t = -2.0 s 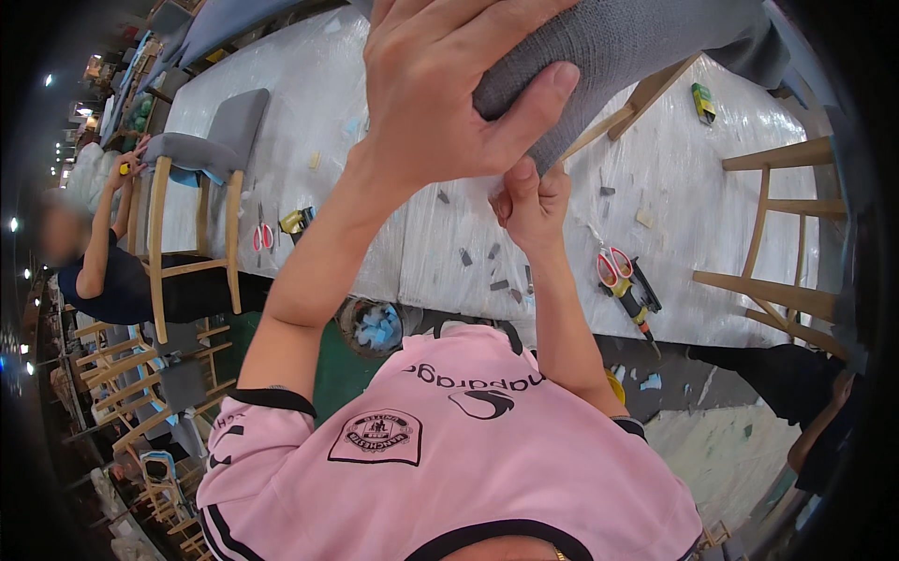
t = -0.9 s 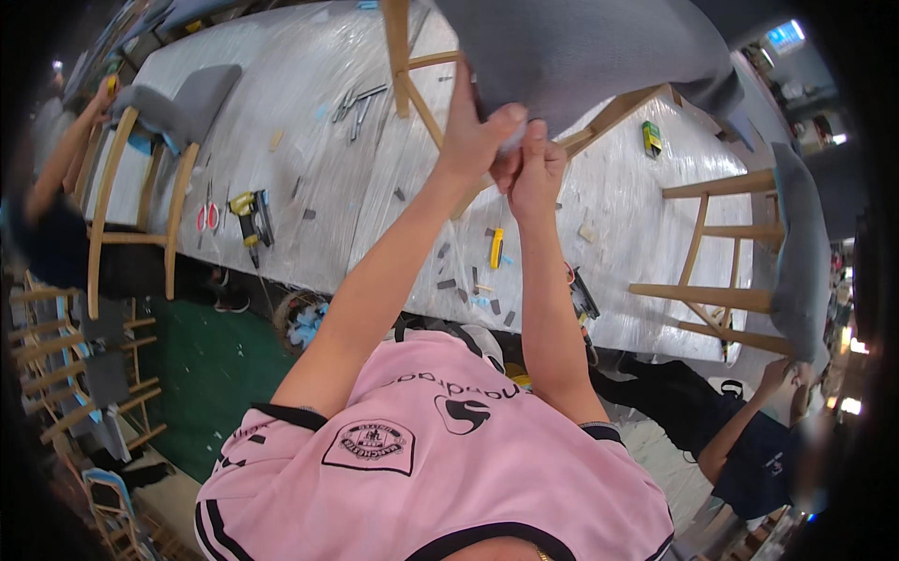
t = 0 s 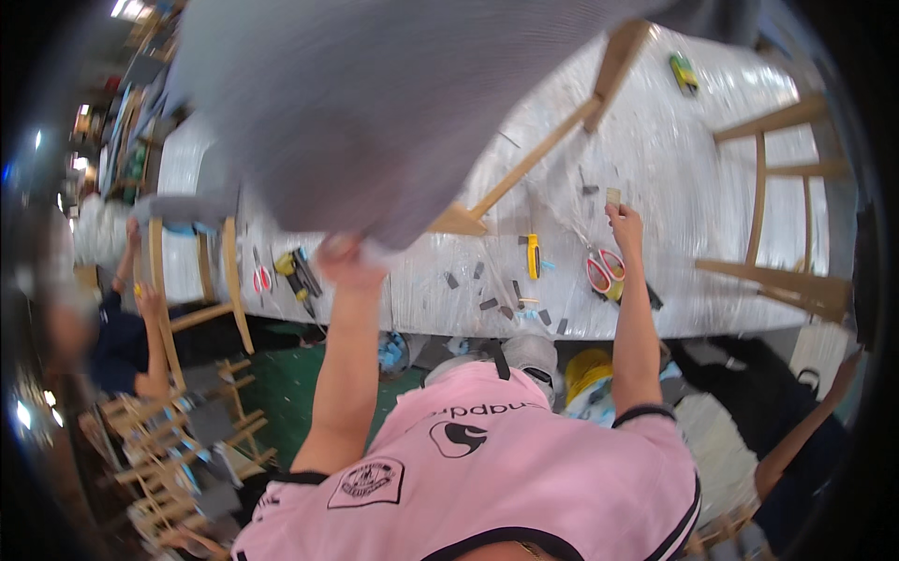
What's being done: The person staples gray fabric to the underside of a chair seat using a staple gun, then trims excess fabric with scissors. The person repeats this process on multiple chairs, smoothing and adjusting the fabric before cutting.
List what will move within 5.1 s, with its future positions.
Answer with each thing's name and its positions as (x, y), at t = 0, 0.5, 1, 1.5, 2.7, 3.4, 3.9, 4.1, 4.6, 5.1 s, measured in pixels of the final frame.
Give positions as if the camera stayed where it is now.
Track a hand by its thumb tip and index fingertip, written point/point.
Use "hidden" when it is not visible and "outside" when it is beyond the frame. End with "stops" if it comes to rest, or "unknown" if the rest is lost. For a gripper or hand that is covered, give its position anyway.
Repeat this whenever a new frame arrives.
small beige wooden card: (612, 198) (486, 161) (447, 154) (482, 151) (442, 156) (552, 216) stops
yellow-handled screwdriver: (532, 247) (532, 247) (532, 247) (532, 247) (532, 247) (532, 247) (532, 247) (532, 247) (522, 251) (509, 192)
gray seat cover fabric: (372, 91) (413, 53) (397, 25) (384, 24) (388, 45) (422, 29) (361, 93) (353, 93) (383, 99) (362, 97)
left hand: (331, 236)/(337, 161) (404, 189)/(347, 87) (419, 190)/(354, 88) (412, 195)/(351, 88) (411, 198)/(352, 92) (389, 200)/(343, 108) (325, 212)/(337, 153) (314, 213)/(335, 156) (322, 200)/(349, 153) (319, 198)/(339, 142)
right hand: (611, 207)/(614, 207) (444, 214)/(473, 198) (403, 208)/(441, 189) (433, 203)/(469, 186) (420, 204)/(449, 194) (577, 233)/(577, 227) (541, 232)/(547, 226) (562, 229)/(576, 220) (518, 269)/(521, 247) (530, 211)/(521, 211)

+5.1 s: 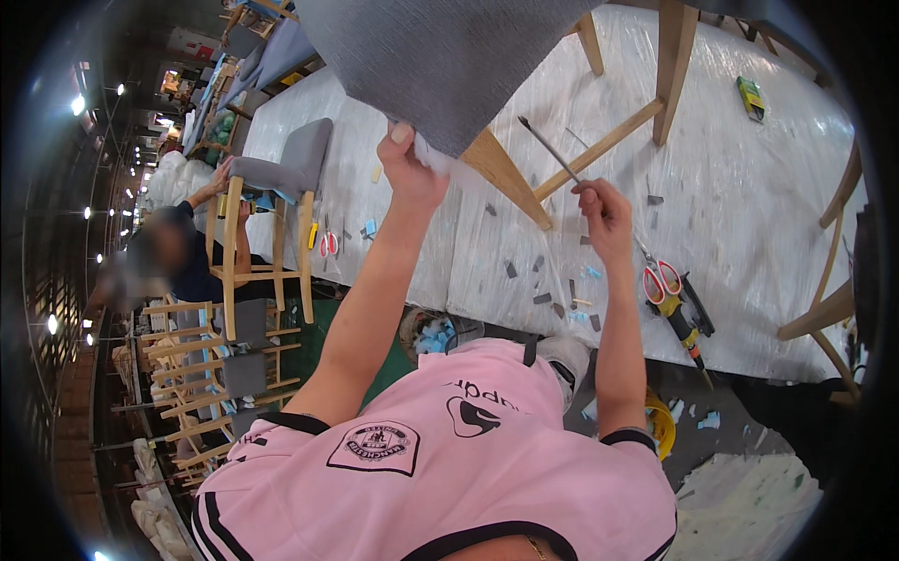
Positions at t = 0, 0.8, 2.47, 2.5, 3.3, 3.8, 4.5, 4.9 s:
yellow-handled screwdriver: (565, 165) (569, 147) (555, 136) (554, 137) (563, 95) (584, 81) (600, 225) (599, 262)
gray seat cover fabric: (435, 56) (466, 45) (450, 57) (452, 57) (501, 17) (495, 26) (455, 67) (420, 24)
left hand: (391, 128)/(414, 92) (405, 132)/(420, 90) (393, 131)/(424, 99) (392, 131)/(424, 98) (421, 127)/(428, 82) (427, 124)/(428, 72) (388, 138)/(395, 93) (367, 135)/(400, 86)
right hand: (584, 189)/(577, 191) (586, 160)/(581, 167) (580, 146)/(577, 155) (573, 145)/(570, 153) (562, 100)/(563, 92) (575, 81)/(578, 69) (596, 264)/(595, 263) (671, 318)/(684, 304)

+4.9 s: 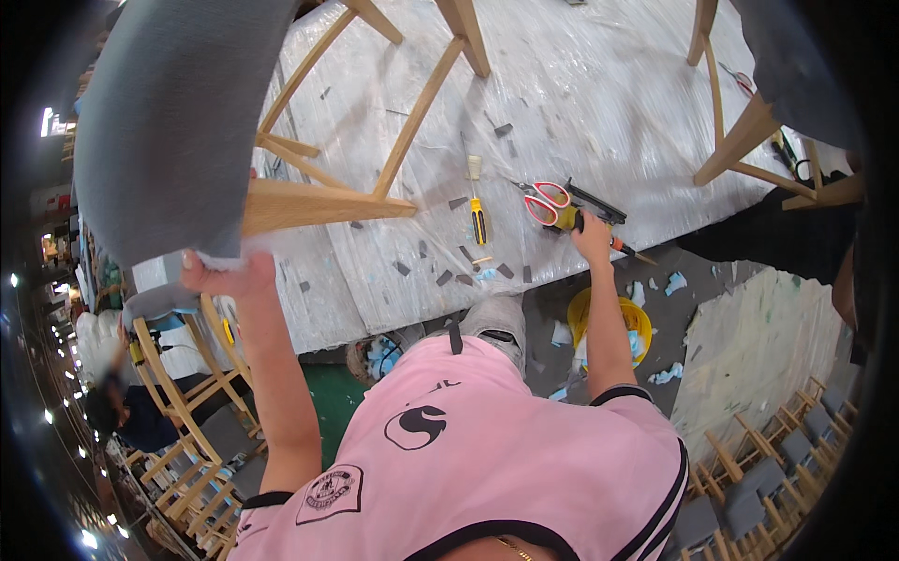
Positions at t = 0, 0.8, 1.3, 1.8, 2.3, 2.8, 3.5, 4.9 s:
yellow and black staple gun: (587, 219) (587, 243) (540, 266) (134, 498) (135, 514) outside (239, 560) (597, 185)
gray seat cover fabric: (176, 119) (190, 73) (196, 78) (179, 96) (184, 85) (224, 59) (239, 42) outside
left hand: (183, 254)/(192, 184) (227, 197)/(199, 140) (231, 196)/(199, 140) (227, 192)/(199, 137) (228, 189)/(203, 133) (450, 144)/(339, 70) (455, 154)/(394, 70) (359, 35)/outside
right hand: (578, 225)/(584, 206) (594, 235)/(622, 225) (586, 184)/(597, 187) (275, 248)/(294, 236) (291, 249)/(309, 234) (408, 326)/(467, 284) (357, 315)/(395, 269) (582, 194)/(582, 169)

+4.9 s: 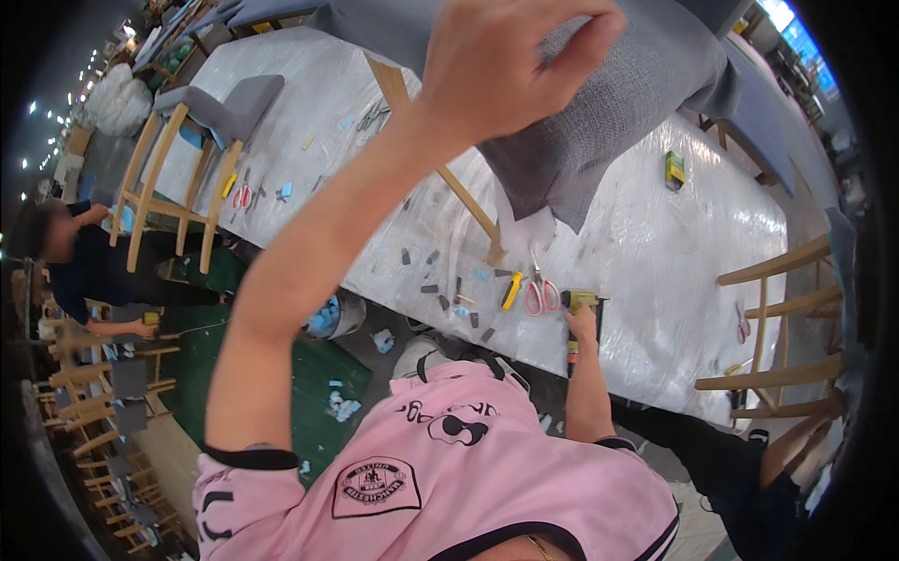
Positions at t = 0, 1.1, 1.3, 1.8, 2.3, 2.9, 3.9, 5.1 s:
red and white scissors: (541, 289) (541, 289) (541, 289) (541, 289) (533, 280) (535, 293) (504, 231) (627, 177)
gray seat cover fabric: (604, 98) (541, 97) (550, 88) (460, 67) (501, 90) stops
left hand: (597, 136)/(631, 66) (491, 208)/(486, 196) (485, 183)/(481, 171) (358, 132)/(348, 111) (436, 223)/(432, 195) (453, 172)/(459, 160) (461, 167)/(452, 167) (478, 169)/(473, 159)
right hand: (566, 312)/(580, 296) (587, 187)/(601, 179) (593, 173)/(604, 161) (510, 142)/(516, 118) (523, 297)/(532, 285) (532, 299)/(534, 291) (465, 239)/(476, 186) (600, 192)/(576, 141)

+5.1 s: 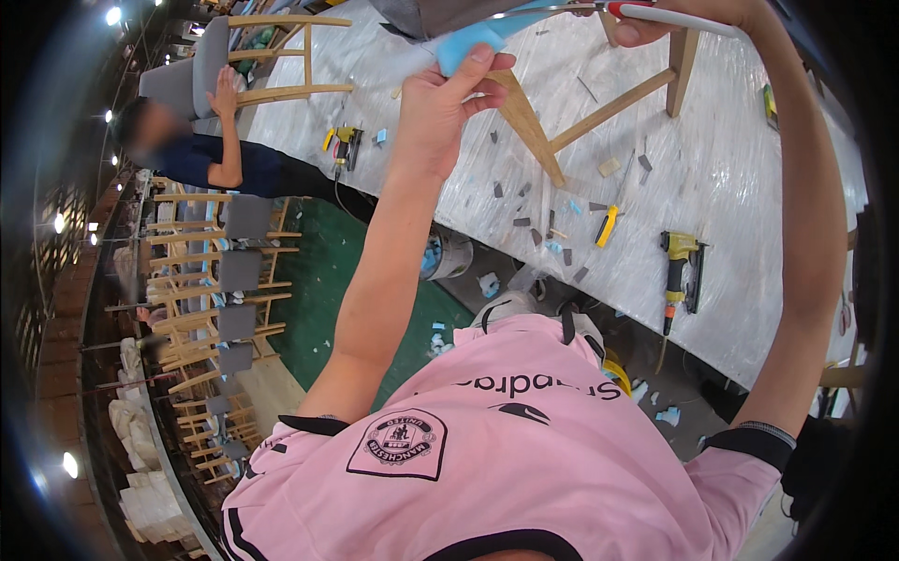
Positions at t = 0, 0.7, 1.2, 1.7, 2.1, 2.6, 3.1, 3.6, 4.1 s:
red and white scissors: (625, 11) (640, 17) outside outside (552, 5) (623, 132) (580, 102) (551, 113) (566, 122)
blue foam scrap: (466, 45) (464, 44) (475, 45) (481, 54) (521, 76) (438, 94) (470, 103) (477, 108) (397, 57)
white batting scrap: hidden hidden hidden (435, 65) (435, 65) (435, 65) (467, 59) (458, 55) (457, 73)
left hand: (488, 52)/(494, 51) (434, 47)/(463, 44) (473, 56)/(493, 58) (494, 61)/(512, 66) (519, 88)/(533, 82) (416, 60)/(449, 64) (481, 65)/(499, 69) (483, 66)/(524, 81) (426, 47)/(427, 27)
right hand: (624, 52)/(600, 16) (611, 30)/(620, 25) (601, 38)/(599, 19) (600, 43)/(582, 12) (569, 57)/(560, 19) (617, 168)/(625, 121) (545, 140)/(600, 102) (502, 140)/(571, 103) (514, 145)/(580, 105)

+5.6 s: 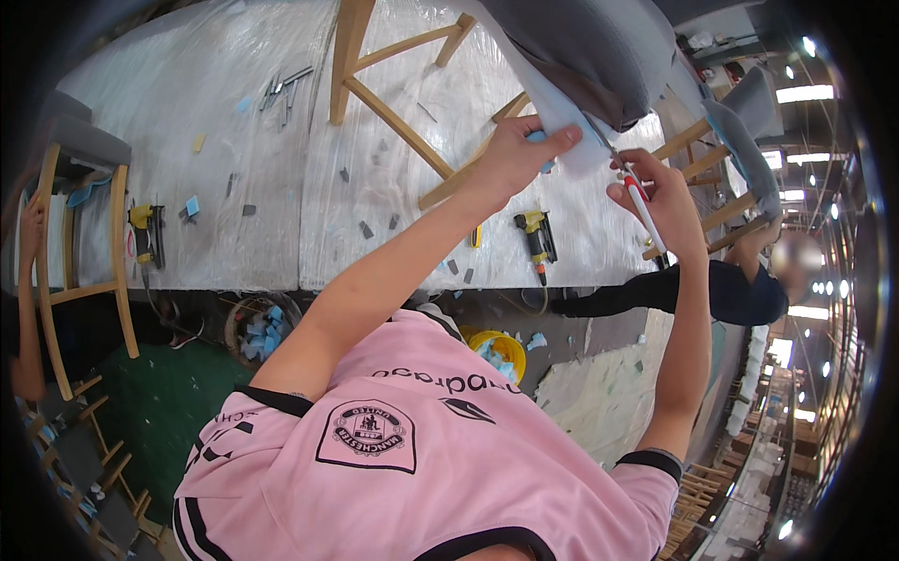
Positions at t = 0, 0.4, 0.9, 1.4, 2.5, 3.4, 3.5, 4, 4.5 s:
red and white scissors: (628, 180) (493, 256) (497, 168) (511, 158) (508, 269) (523, 371) (527, 383) (494, 375) (490, 276)
blue foam scrap: (539, 143) (489, 101) (500, 91) (506, 89) (480, 151) hidden hidden hidden hidden
white batting scrap: (579, 143) (559, 135) (567, 135) (575, 138) (517, 171) hidden hidden hidden hidden
left hand: (580, 136)/(567, 140) (532, 95)/(515, 78) (549, 98)/(530, 90) (549, 98)/(533, 92) (512, 149)/(501, 148) (487, 239)/(483, 219) (530, 170)/(540, 129) (579, 105)/(632, 51) (573, 71)/(622, 2)
right hand: (607, 190)/(620, 163) (483, 247)/(495, 216) (477, 152)/(503, 135) (494, 143)/(511, 134) (499, 257)/(504, 247) (521, 361)/(527, 363) (524, 372)/(526, 379) (499, 364)/(498, 369) (494, 267)/(495, 247)

